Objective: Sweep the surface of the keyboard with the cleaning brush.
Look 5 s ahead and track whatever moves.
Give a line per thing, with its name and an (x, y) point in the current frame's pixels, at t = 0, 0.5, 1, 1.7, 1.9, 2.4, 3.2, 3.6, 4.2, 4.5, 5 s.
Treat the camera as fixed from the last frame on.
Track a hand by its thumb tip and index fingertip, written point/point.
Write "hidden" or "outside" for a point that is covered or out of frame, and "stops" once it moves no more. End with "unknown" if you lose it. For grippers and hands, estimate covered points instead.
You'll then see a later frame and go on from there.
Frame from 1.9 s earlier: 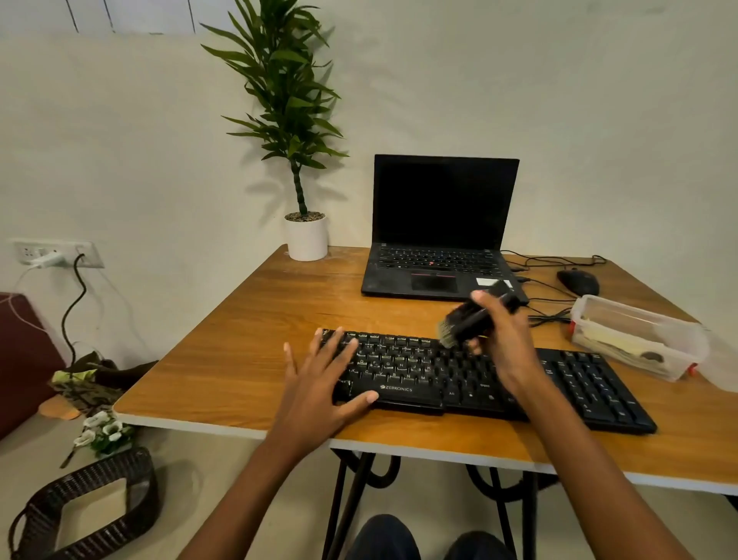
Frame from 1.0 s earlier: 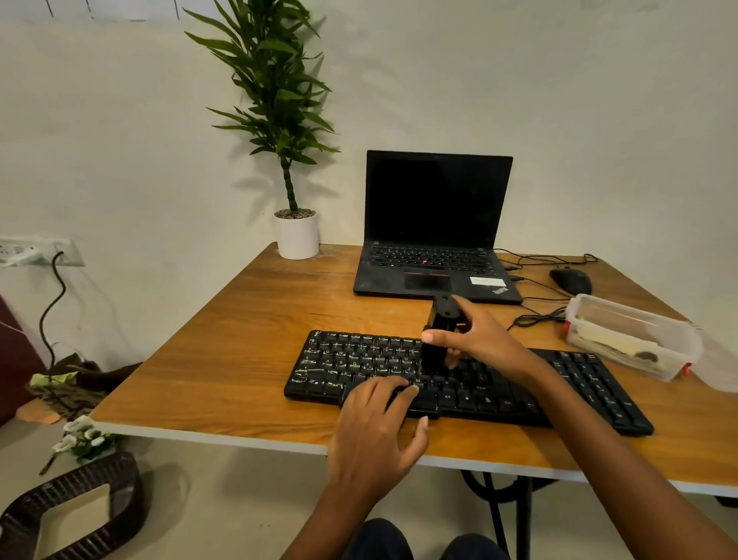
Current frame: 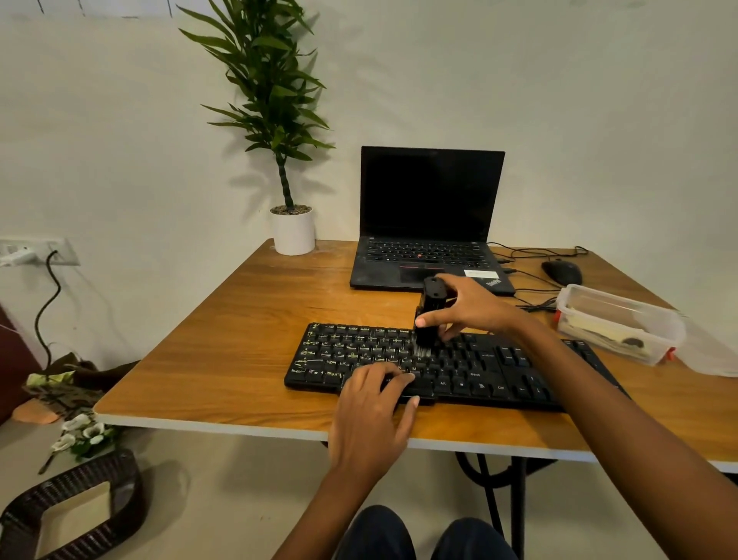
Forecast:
black cleaning brush: (432, 313) (440, 315) (428, 329) (430, 318) (437, 320) (439, 308) (433, 302) (426, 303) (423, 299) (420, 301) (420, 305)
right hand: (418, 327)/(421, 285) (431, 326)/(431, 294) (414, 339)/(414, 304) (414, 328)/(424, 288) (421, 325)/(429, 295) (423, 310)/(431, 281) (423, 302)/(434, 270) (412, 305)/(418, 274) (408, 298)/(414, 271) (408, 301)/(415, 268) (403, 297)/(415, 283)

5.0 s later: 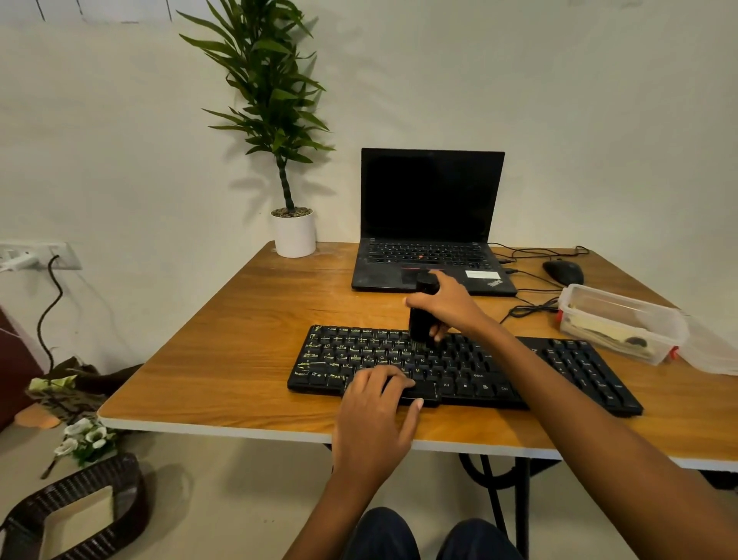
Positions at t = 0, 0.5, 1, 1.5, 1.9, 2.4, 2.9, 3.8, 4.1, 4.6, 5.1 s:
black cleaning brush: (423, 307) (425, 308) (430, 306) (427, 304) (427, 311) (423, 312) (417, 310) (415, 311) (416, 313) (420, 315) (414, 321)
right hand: (406, 299)/(418, 285) (407, 300)/(424, 289) (412, 298)/(431, 287) (408, 296)/(427, 286) (407, 304)/(424, 292) (403, 303)/(419, 291) (397, 304)/(414, 291) (397, 303)/(412, 290) (397, 306)/(410, 296) (400, 310)/(414, 306) (393, 317)/(406, 312)

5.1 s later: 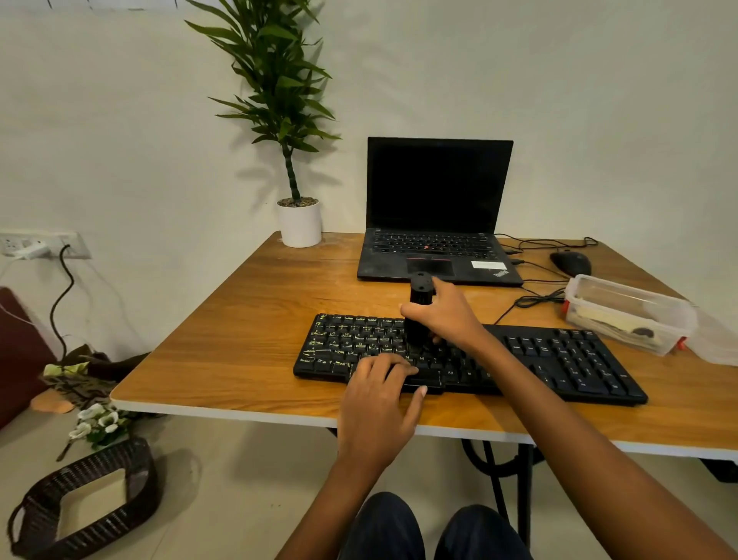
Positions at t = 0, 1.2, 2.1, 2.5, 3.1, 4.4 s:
black cleaning brush: (419, 309) (442, 303) (441, 269) (421, 285) (423, 289) (410, 288)
left hand: (424, 384)/(412, 371) (422, 387)/(409, 377) (396, 352)/(384, 337) (405, 356)/(386, 339) (405, 355)/(386, 339) (312, 315)/(329, 305)
right hand: (398, 306)/(411, 300) (426, 292)/(442, 284) (428, 254)/(432, 250) (406, 280)/(411, 266) (406, 282)/(412, 265) (394, 285)/(404, 268)

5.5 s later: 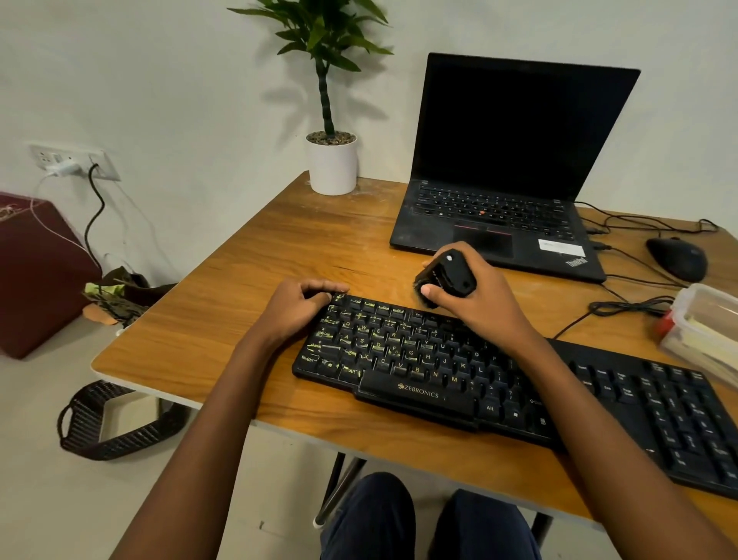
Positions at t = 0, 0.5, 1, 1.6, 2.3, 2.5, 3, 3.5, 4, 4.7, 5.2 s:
black cleaning brush: (445, 278) (446, 267) (435, 276) (428, 282) (423, 278) (421, 276) (411, 271) (414, 275) (416, 277) (405, 274) (400, 264)
right hand: (423, 286)/(434, 260) (429, 269)/(429, 247) (420, 282)/(417, 260) (418, 301)/(416, 281) (418, 301)/(408, 272) (414, 301)/(406, 275) (402, 298)/(396, 272) (405, 302)/(399, 275) (408, 303)/(402, 283) (396, 295)/(392, 272) (387, 289)/(385, 269)

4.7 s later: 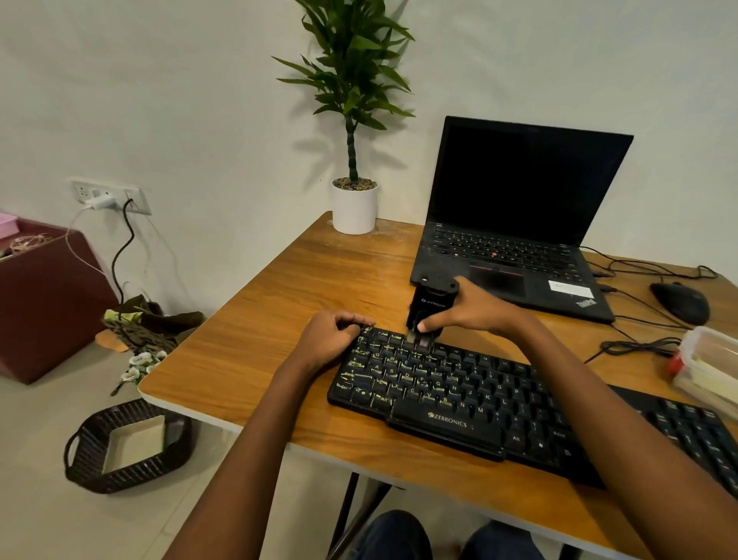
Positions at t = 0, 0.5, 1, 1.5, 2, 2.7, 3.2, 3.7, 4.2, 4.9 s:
black cleaning brush: (430, 309) (425, 300) (420, 303) (410, 303) (412, 297) (405, 298) (408, 310) (394, 302) (386, 290) (362, 302)
left hand: (354, 327)/(374, 321) (355, 327)/(375, 320) (355, 326)/(374, 321) (354, 327)/(375, 322) (356, 327)/(375, 321) (356, 326)/(375, 320) (356, 327)/(375, 321) (354, 328)/(373, 323) (354, 328)/(355, 293) (363, 326)/(370, 309)
right hand: (422, 329)/(417, 307) (414, 323)/(411, 304) (410, 325)/(408, 298) (401, 326)/(400, 302) (399, 322)/(400, 296) (400, 322)/(400, 297) (404, 331)/(396, 307) (386, 328)/(378, 301) (376, 316)/(371, 293) (359, 327)/(347, 296)

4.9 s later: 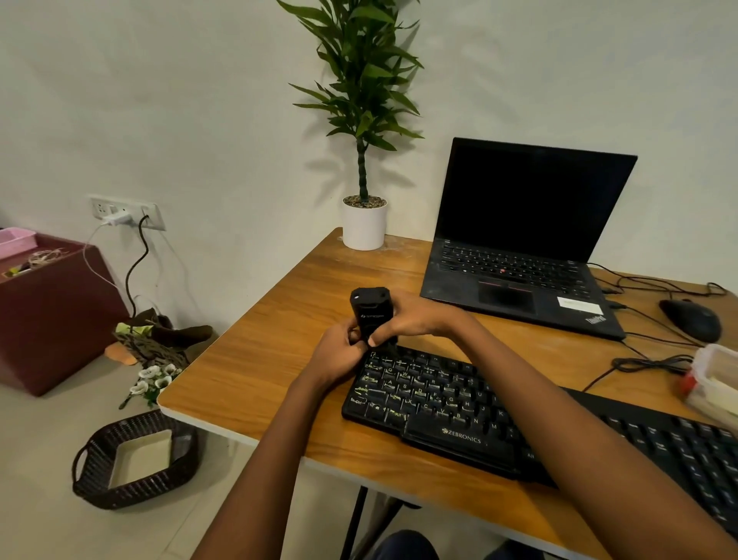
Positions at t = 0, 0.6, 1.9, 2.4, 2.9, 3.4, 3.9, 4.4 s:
black cleaning brush: (375, 318) (408, 313) (400, 309) (400, 311) (391, 322) (386, 322) (387, 320) (394, 322)
left hand: (375, 342)/(382, 325) (368, 342)/(365, 304) (370, 340)/(362, 299) (370, 341)/(377, 316) (374, 340)/(376, 310) (374, 342)/(376, 318) (377, 341)/(375, 312) (372, 341)/(376, 312)
right hand: (372, 342)/(360, 312) (396, 336)/(396, 315) (385, 331)/(386, 311) (385, 333)/(385, 305) (379, 348)/(377, 312) (373, 348)/(369, 315) (373, 345)/(372, 313) (384, 348)/(380, 317)

